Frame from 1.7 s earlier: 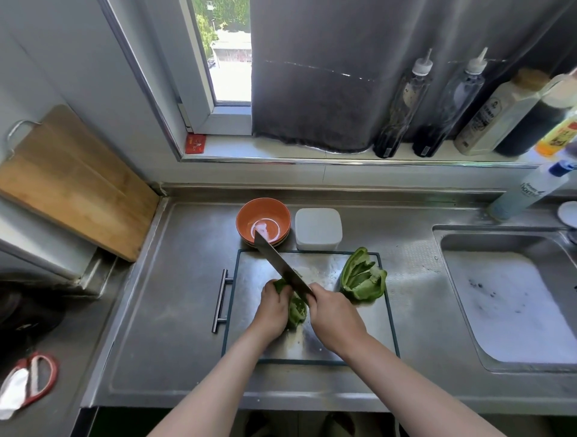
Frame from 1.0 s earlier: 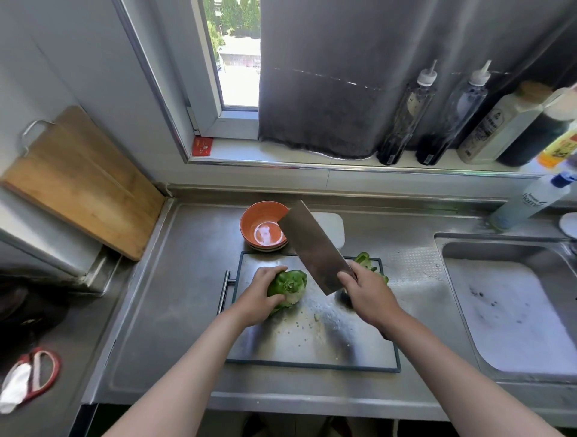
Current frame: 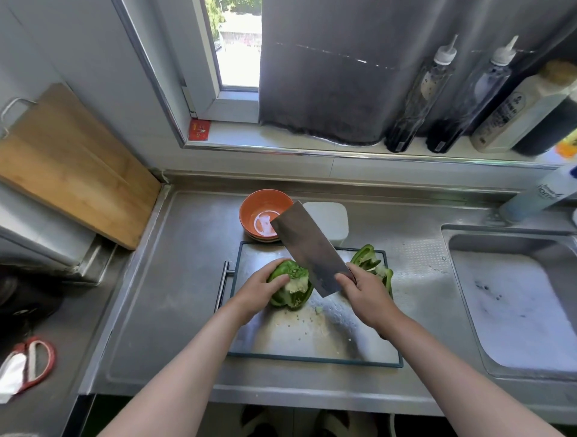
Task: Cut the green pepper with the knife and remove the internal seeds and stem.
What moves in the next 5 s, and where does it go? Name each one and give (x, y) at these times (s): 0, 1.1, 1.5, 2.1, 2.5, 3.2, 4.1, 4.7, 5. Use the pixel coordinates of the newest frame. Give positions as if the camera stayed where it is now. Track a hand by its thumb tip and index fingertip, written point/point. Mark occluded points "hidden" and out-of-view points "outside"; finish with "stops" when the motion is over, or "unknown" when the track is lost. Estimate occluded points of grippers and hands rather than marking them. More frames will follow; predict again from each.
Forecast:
steel cleaver: (317, 255) (311, 249) (311, 250) (317, 239) (285, 268) (286, 274) (300, 262) (290, 277) (293, 282)
green pepper half: (291, 285) (292, 292) (293, 292) (276, 283) (279, 288) (288, 293) (282, 287) (264, 300) (275, 301)
left hand: (287, 277)/(293, 262) (288, 277)/(294, 266) (289, 279)/(295, 266) (280, 277)/(271, 259) (283, 281)/(275, 270) (287, 283)/(287, 277) (281, 283)/(268, 264) (266, 307)/(264, 277) (279, 308)/(271, 284)
right hand: (339, 275)/(332, 277) (331, 272)/(328, 278) (331, 272)/(328, 279) (336, 261)/(330, 268) (308, 283)/(303, 285) (313, 285)/(308, 285) (323, 276)/(321, 294) (312, 298)/(307, 278) (319, 303)/(310, 287)

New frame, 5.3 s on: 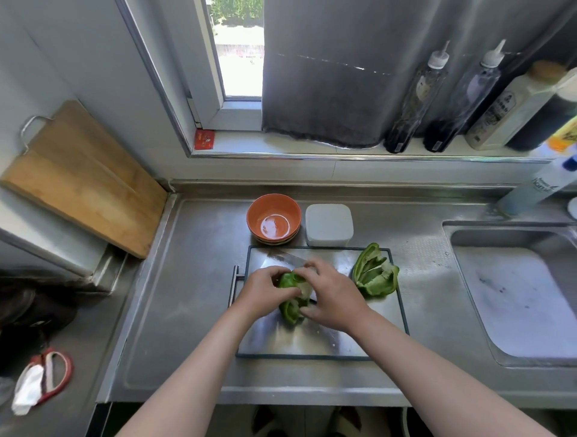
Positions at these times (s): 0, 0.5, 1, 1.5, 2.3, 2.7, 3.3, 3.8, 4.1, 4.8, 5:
steel cleaver: (293, 261) (293, 261) (293, 261) (293, 261) (293, 261) (293, 261) (312, 279) (321, 268) (313, 261) (304, 270) (306, 274)
green pepper half: (293, 297) (304, 286) (315, 276) (325, 281) (319, 282) (295, 273) (277, 287) (284, 292) (290, 290) (292, 292) (293, 294)
left hand: (299, 293)/(295, 276) (309, 283)/(312, 262) (316, 280)/(324, 256) (323, 284)/(319, 255) (317, 286)/(311, 253) (308, 299)/(293, 258) (296, 306)/(273, 265) (305, 306)/(274, 271) (299, 292)/(278, 270) stops
right hand: (303, 307)/(295, 269) (313, 289)/(307, 263) (327, 283)/(316, 257) (338, 284)/(322, 252) (325, 274)/(324, 264) (307, 264)/(303, 265) (341, 308)/(326, 279) (343, 281)/(340, 290) (339, 271)/(339, 286) (330, 277)/(327, 287) (336, 281)/(333, 289)

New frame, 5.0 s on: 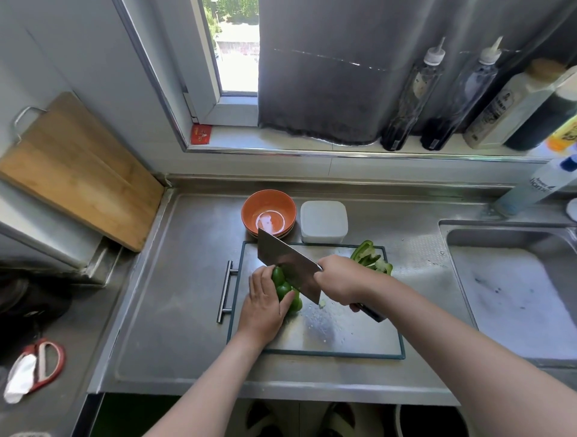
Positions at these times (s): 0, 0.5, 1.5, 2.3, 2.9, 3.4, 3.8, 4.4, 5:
steel cleaver: (296, 269) (296, 266) (327, 272) (311, 275) (326, 269) (344, 260) (347, 259) (336, 275) (322, 290)
green pepper half: (286, 290) (285, 289) (274, 283) (262, 285) (241, 275) stops
pepper core with seeds and stem: hidden hidden (287, 289) (287, 289) (298, 277) (309, 266) (317, 284) (294, 259) (306, 275)
left hand: (293, 290)/(274, 267) (289, 288)/(272, 267) (291, 284)/(269, 261) (255, 264)/(250, 259) (282, 299)/(302, 280) (302, 259)/(309, 256) (317, 269)/(322, 276) (289, 256)/(298, 261) (298, 268)/(302, 271)
right hand: (326, 277)/(323, 285) (323, 275)/(323, 282) (335, 287)/(338, 299) (333, 288)/(337, 300) (345, 285)/(343, 290) (357, 278)/(355, 289) (361, 279)/(358, 288) (364, 289)/(369, 312) (338, 320)/(333, 303)

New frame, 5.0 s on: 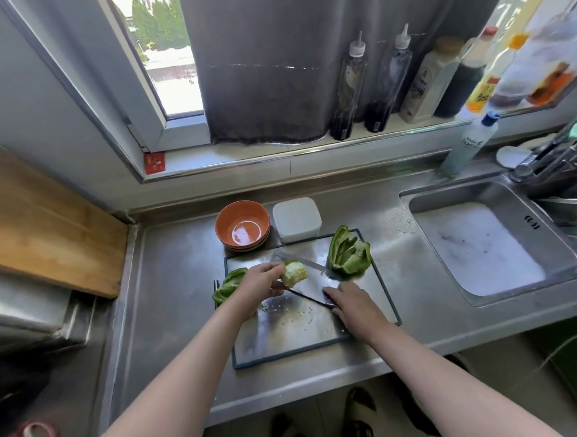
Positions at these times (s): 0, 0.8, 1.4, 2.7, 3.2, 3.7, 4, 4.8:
steel cleaver: (312, 282) (322, 287) (322, 287) (322, 287) (322, 287) (322, 287) (318, 284) (330, 243)
green pepper half: (348, 252) (348, 252) (348, 252) (353, 246) (339, 251) (297, 269) (287, 275) (303, 280)
pepper core with seeds and stem: (294, 273) (323, 253) (491, 311) hidden hidden hidden hidden hidden
left hand: (284, 268)/(289, 269) (316, 245)/(322, 246) (495, 303)/(493, 301) (345, 250)/(343, 240) (331, 243)/(326, 231) (273, 263)/(281, 256) (262, 273)/(268, 267) (280, 280)/(278, 260)
right hand: (334, 307)/(325, 292) (339, 265)/(344, 226) (503, 327)/(501, 298) (377, 255)/(369, 239) (351, 247)/(348, 236) (324, 302)/(319, 260) (337, 302)/(323, 269) (357, 260)/(356, 270)

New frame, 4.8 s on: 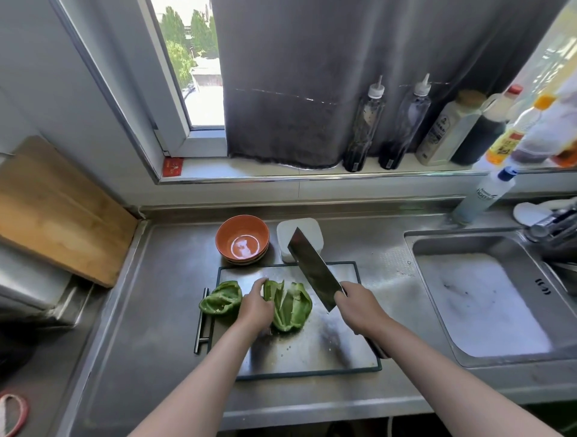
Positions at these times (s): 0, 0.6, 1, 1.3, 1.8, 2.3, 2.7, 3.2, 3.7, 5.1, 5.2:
steel cleaver: (318, 274) (292, 285) (294, 293) (298, 298) (300, 305) (287, 289) (307, 268) (341, 274) (340, 285) (337, 292) (340, 284)
green pepper half: (288, 305) (287, 306) (289, 301) (289, 299) (291, 301) (301, 288) stops
green pepper piece: hidden hidden hidden hidden hidden (281, 309) (274, 290) hidden hidden hidden hidden
left hand: (266, 300)/(268, 280) (263, 311)/(270, 295) (267, 306)/(269, 290) (265, 307)/(268, 291) (265, 313)/(264, 298) (264, 314)/(265, 298) (256, 284)/(259, 268) (279, 275)/(284, 257) (291, 291)/(287, 280) (277, 271)/(279, 268) (264, 277)/(273, 267)
right hand: (343, 295)/(340, 306) (319, 305)/(315, 317) (321, 312)/(318, 322) (324, 316)/(321, 328) (324, 327)/(324, 337) (308, 313)/(307, 320) (328, 288)/(331, 303) (365, 294)/(359, 284) (356, 309)/(354, 292) (363, 304)/(358, 300) (367, 298)/(363, 300)

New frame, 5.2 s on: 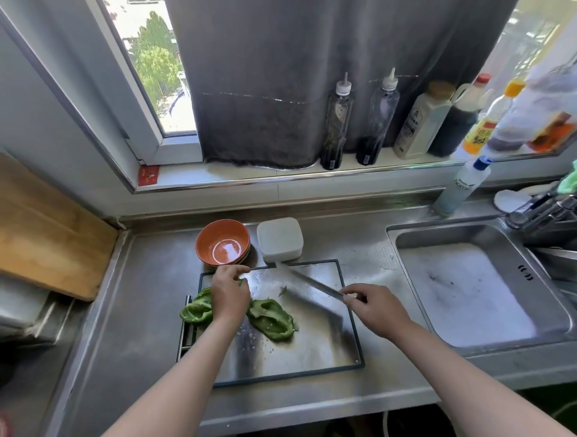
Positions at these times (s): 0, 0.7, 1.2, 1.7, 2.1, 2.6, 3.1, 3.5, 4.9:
steel cleaver: (317, 284) (314, 282) (309, 288) (301, 296) (297, 320) (303, 318) (301, 296) (298, 320) (292, 320)
green pepper half: (271, 320) (275, 308) (255, 265) (257, 256) (269, 254) (278, 251) (265, 255) (269, 262) (291, 280)
left hand: (243, 282)/(250, 271) (268, 312)/(270, 294) (255, 270)/(251, 256) (258, 259)/(248, 245) (270, 257)/(257, 243) (279, 256)/(265, 243) (266, 259)/(253, 247) (272, 265)/(260, 253) (272, 291)/(280, 283)
right hand: (345, 296)/(341, 298) (343, 295)/(332, 287) (335, 299)/(330, 304) (332, 308)/(326, 312) (332, 330)/(318, 325) (330, 326)/(318, 314) (326, 303)/(314, 292) (325, 324)/(311, 313) (301, 264)/(300, 265)

